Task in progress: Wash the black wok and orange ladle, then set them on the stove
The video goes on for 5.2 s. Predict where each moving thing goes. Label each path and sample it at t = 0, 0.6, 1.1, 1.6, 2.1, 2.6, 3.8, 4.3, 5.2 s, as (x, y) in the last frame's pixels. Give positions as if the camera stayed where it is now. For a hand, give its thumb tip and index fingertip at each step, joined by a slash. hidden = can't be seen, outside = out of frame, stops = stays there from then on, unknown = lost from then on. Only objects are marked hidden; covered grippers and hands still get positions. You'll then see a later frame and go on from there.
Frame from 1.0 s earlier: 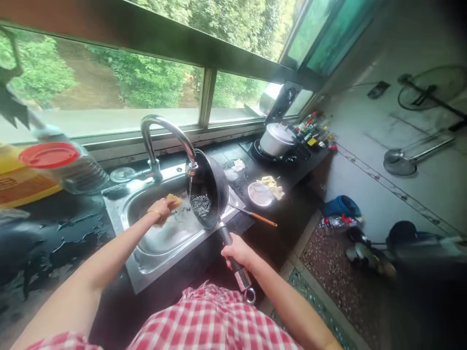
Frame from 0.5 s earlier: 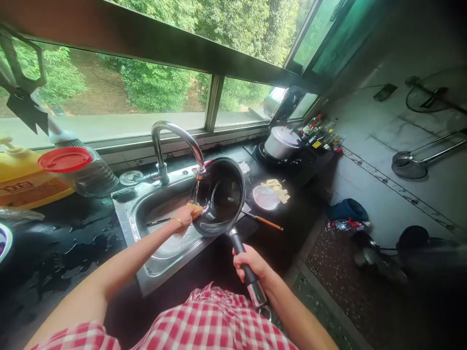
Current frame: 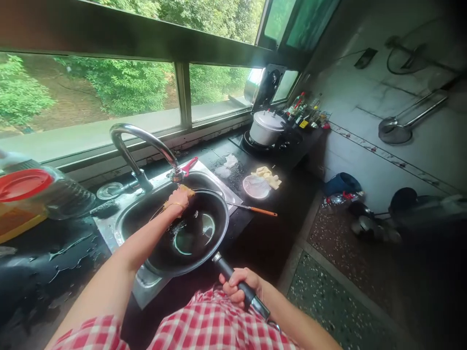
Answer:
black wok: (185, 227) (194, 222) (192, 223) (195, 221) (193, 223) (192, 221) (195, 222) stops
yellow-orange sponge cloth: (185, 193) (215, 230) (171, 209) (214, 199) (182, 210) (172, 249) hidden (183, 213) (169, 222)
left hand: (188, 200)/(187, 194) (212, 233)/(223, 231) (167, 225)/(171, 219) (211, 208)/(213, 197) (184, 213)/(185, 209) (168, 246)/(170, 242) unknown
right hand: (232, 285)/(223, 281) (231, 276)/(227, 271) (231, 279)/(228, 275) (236, 280)/(237, 280) (233, 279)/(235, 279) (232, 280)/(226, 277) (230, 279)/(227, 276) (234, 279)/(235, 276) (232, 279)/(232, 278)

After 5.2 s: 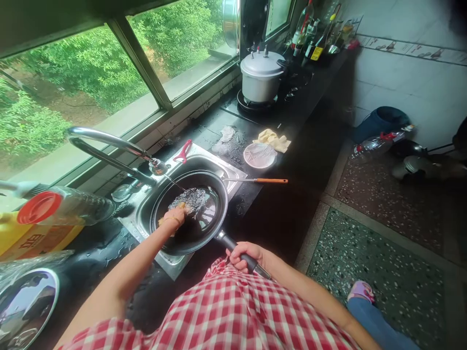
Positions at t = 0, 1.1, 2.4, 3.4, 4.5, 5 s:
black wok: (190, 211) (185, 210) (178, 218) (173, 217) (194, 206) (194, 209)
yellow-orange sponge cloth: (177, 211) (164, 232) (158, 236) (139, 220) (150, 196) (201, 171)
left hand: (183, 219)/(186, 216) (173, 224)/(173, 222) (170, 236)/(168, 235) (169, 217)/(171, 217) (172, 194)/(177, 187) (209, 181)/(211, 169)
right hand: (233, 258)/(235, 256) (230, 255)/(228, 252) (227, 260)/(226, 256) (216, 269)/(215, 260) (239, 258)/(235, 251) (243, 259)/(238, 253)

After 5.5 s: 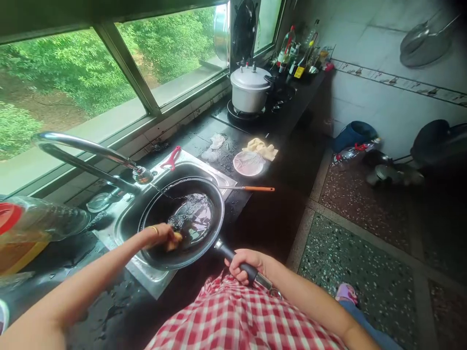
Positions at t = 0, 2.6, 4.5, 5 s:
black wok: (182, 220) (246, 179) (285, 65) (281, 70)
right hand: (234, 270)/(230, 265) (294, 259)/(280, 248) (305, 76)/(302, 77) (300, 81)/(297, 80)

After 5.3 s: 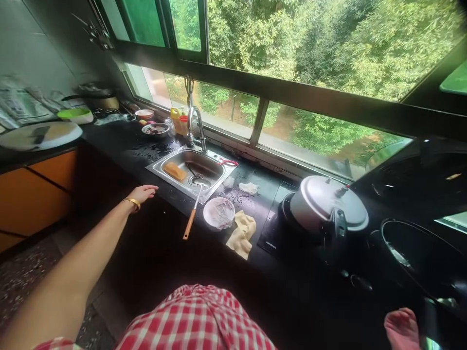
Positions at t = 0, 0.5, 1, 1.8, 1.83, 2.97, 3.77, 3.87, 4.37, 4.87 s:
orange-handled metal ladle: (194, 209) (194, 209) (195, 204) (180, 178) (180, 178) (177, 176) stops
yellow-orange sponge cloth: (174, 171) (174, 171) (187, 162) (204, 150) (205, 150) (205, 169) (205, 167) (206, 171) (201, 168) (205, 167)
left hand: (153, 188)/(158, 189) (144, 178)/(150, 179) unknown

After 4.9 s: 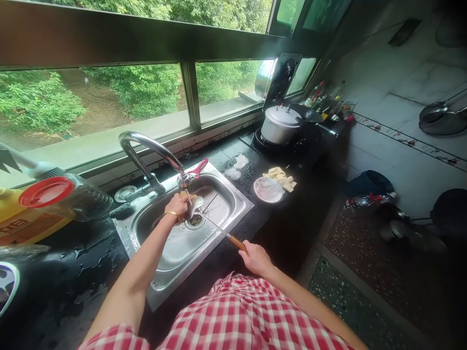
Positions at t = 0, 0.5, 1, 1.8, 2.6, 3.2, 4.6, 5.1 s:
orange-handled metal ladle: (220, 229) (224, 227) (223, 228) (208, 215) (209, 211) (216, 226) hidden hidden
yellow-orange sponge cloth: (187, 199) (192, 201) (188, 202) (180, 203) (185, 203) (176, 209) hidden hidden
left hand: (190, 202)/(195, 198) (189, 203)/(194, 199) (189, 205)/(192, 199) (183, 205)/(188, 203) (184, 209)/(188, 201) (181, 211)/(185, 212) unknown
right hand: (242, 250)/(244, 251) (242, 249)/(245, 251) (243, 248)/(245, 249) (226, 229)/(229, 226) (225, 226)/(228, 224) (234, 242)/(235, 238) unknown

